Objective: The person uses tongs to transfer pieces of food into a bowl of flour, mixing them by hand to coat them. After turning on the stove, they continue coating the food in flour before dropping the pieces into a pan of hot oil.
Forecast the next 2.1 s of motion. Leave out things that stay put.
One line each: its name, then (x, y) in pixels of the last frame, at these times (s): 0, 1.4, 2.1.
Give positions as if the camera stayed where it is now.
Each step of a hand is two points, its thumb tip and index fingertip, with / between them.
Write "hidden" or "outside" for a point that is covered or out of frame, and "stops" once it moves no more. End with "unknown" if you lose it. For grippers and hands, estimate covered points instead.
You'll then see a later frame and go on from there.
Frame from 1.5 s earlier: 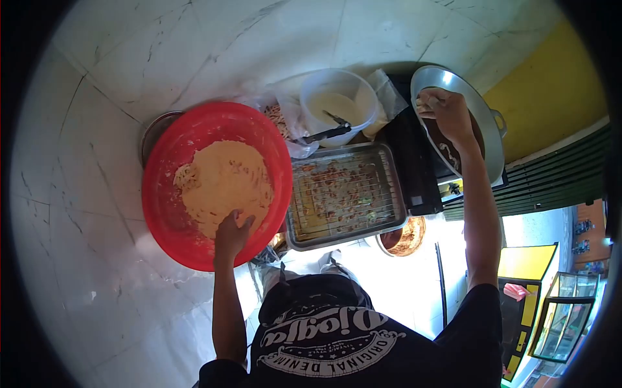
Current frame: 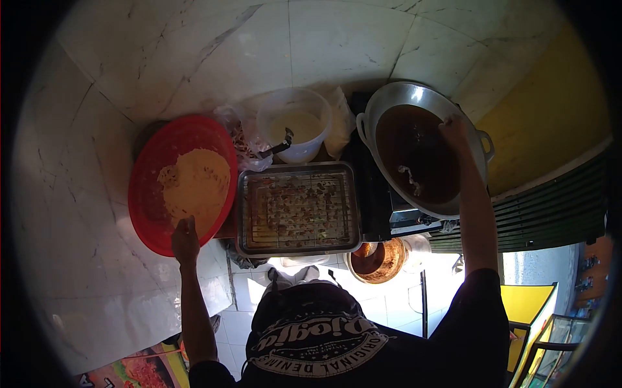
clear plastic bag of food pieces: (243, 139) (243, 139) (237, 115)
left hand: (191, 218)/(189, 224) (170, 218)/(168, 214) (173, 218)/(171, 212)
right hand: (441, 126)/(446, 122) (196, 201)/(202, 192) (237, 126)/(239, 122)

